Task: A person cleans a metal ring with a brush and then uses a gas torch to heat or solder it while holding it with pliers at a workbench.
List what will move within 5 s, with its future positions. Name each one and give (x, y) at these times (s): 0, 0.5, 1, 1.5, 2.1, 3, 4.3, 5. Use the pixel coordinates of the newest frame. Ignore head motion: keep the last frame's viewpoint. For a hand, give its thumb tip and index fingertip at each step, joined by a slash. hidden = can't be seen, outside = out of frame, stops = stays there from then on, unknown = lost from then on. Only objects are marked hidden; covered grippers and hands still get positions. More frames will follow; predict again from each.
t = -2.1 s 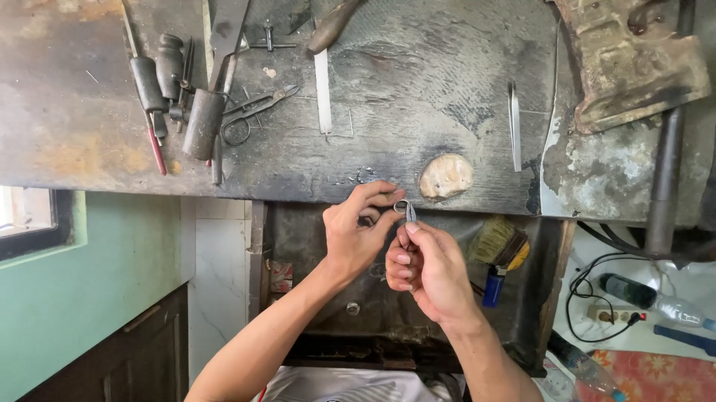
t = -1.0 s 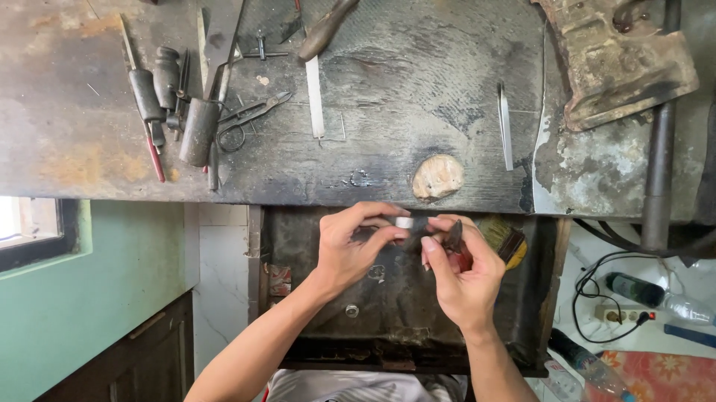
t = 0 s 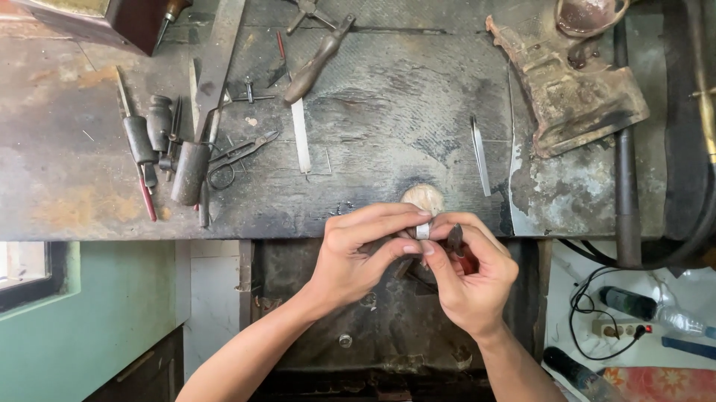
silver metal ring: (423, 231) (414, 229) (411, 245) (407, 253) (415, 266) (416, 268) hidden (562, 137)
red-handled pliers: (461, 250) (465, 250) (465, 213) (476, 210) stops
left hand: (420, 243)/(425, 217) (413, 242)/(416, 215) (403, 248)/(418, 226) (396, 260)/(419, 238) (403, 276)/(417, 250) (416, 282)/(419, 256) (406, 267)/(429, 250) (410, 282)/(443, 274)
right hand: (427, 241)/(431, 240) (437, 237)/(432, 230) (464, 203)/(460, 198) (472, 239)/(476, 264) (445, 264)/(453, 258) (426, 276)/(431, 262) (428, 268)/(433, 251) (571, 144)/(574, 139)

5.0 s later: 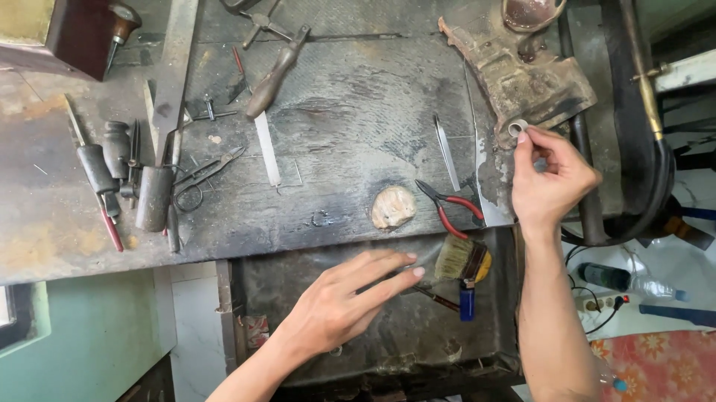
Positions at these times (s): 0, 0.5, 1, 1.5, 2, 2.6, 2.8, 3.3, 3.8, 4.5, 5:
silver metal ring: (517, 128) (516, 128) (543, 133) stops
wide yellow brush: (463, 260) (463, 260) (463, 260) (463, 260) (463, 260) (463, 260) (457, 265) (454, 303) (380, 362) (387, 214) (388, 226)
left hand: (385, 285)/(415, 273) (388, 283)/(407, 267) (382, 285)/(401, 267) (398, 310)/(369, 317) (367, 310)/(367, 273) (356, 331)/(372, 310) (353, 317)/(325, 329) (363, 297)/(360, 278) (365, 308)/(395, 292) (385, 268)/(341, 208) (395, 268)/(356, 201)
right hand: (526, 134)/(527, 129) (519, 135)/(529, 131) (521, 146)/(549, 142) (539, 180)/(541, 181) (438, 258)/(444, 243) (461, 148)/(460, 136) (446, 261)/(458, 246) (446, 312)/(455, 286) (378, 367)/(387, 343) (412, 231)/(375, 220) (412, 255)/(380, 241)

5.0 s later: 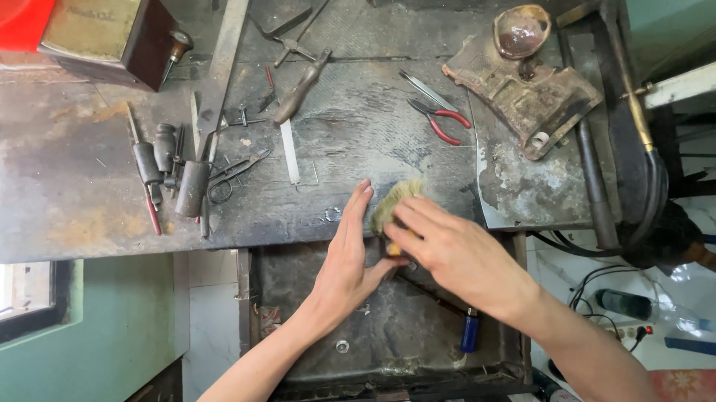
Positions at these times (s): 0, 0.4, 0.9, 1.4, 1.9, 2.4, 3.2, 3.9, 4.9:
wide yellow brush: (397, 214) (447, 223) (385, 253) (376, 168) (375, 159) (356, 198) (352, 226) (387, 271) (417, 248)
left hand: (403, 257)/(369, 192) (396, 261)/(360, 199) (371, 261)/(346, 207) (366, 266)/(317, 206) (366, 261)/(322, 205) (359, 264)/(316, 206) (355, 265)/(311, 211) (338, 293)/(337, 267) (354, 278)/(350, 247)
right hand: (419, 243)/(390, 228) (463, 253)/(431, 227) (424, 270)/(380, 257) (405, 174)/(378, 164) (371, 180)/(360, 153) (388, 230)/(340, 187) (392, 252)/(342, 232) (435, 284)/(381, 275) (440, 266)/(407, 250)

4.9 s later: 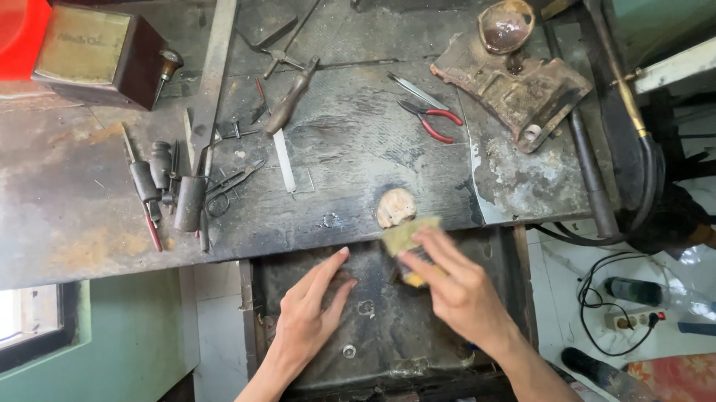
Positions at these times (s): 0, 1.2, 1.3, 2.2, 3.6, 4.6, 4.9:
wide yellow brush: (412, 249) (362, 255) (345, 299) (380, 118) (370, 111) stops
left hand: (352, 283)/(345, 252) (338, 289)/(326, 258) (318, 274)/(335, 258) (391, 320)/(398, 287) (411, 326)/(428, 301) (207, 201)/(211, 188) (196, 191)/(170, 156)
right hand: (437, 265)/(402, 252) (405, 272)/(362, 250) (360, 316)/(352, 290) (403, 147)/(420, 106) (527, 331)/(419, 276) (411, 273)/(412, 268) (403, 279)/(403, 273)

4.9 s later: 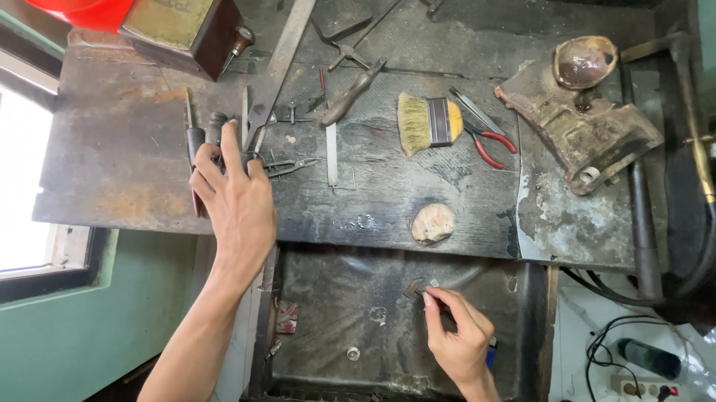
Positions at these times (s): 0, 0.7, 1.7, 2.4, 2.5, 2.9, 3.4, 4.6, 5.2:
small metal scissors: (282, 168) (428, 292) (435, 294) (431, 294) (430, 294) (431, 292) (430, 292) (443, 259) (436, 261)
small pale solder chip: (290, 138) (290, 138) hidden hidden hidden hidden hidden (409, 222) (414, 230)
left hand: (245, 168)/(231, 130) (401, 301)/(412, 282) (282, 147)/(278, 110) (290, 149)/(297, 112) (292, 148)/(294, 128) (284, 145)/(294, 124) (284, 149)/(295, 123) (409, 216)/(412, 210) (414, 234)/(413, 218)
right hand: (427, 296)/(429, 290) (421, 301)/(419, 274) (420, 310)/(424, 283) (417, 308)/(418, 284) (416, 309)/(419, 284) (417, 307)/(418, 282) (417, 307)/(418, 283) (426, 264)/(449, 249) (406, 273)/(445, 271)

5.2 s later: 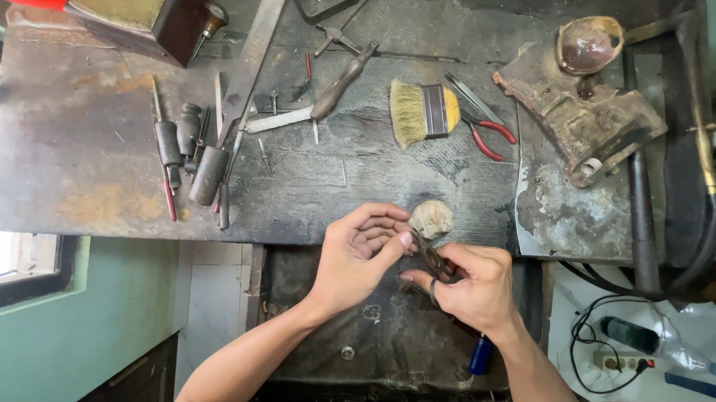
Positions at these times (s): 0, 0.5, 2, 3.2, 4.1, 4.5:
small metal scissors: (432, 262) (429, 266) (392, 295) hidden (390, 312) (390, 312)
small pale solder chip: (409, 233) (405, 236) (316, 196) stops
left hand: (409, 238)/(408, 219) (404, 241)/(419, 234) (302, 192)/(313, 180) (422, 344)/(403, 327) (285, 275)/(307, 236) (247, 141)/(248, 114)
right hand: (401, 277)/(442, 273) (401, 284)/(452, 283) (381, 316)/(407, 303) (256, 300)/(277, 301) (456, 272)/(451, 271) (454, 276)/(452, 261)

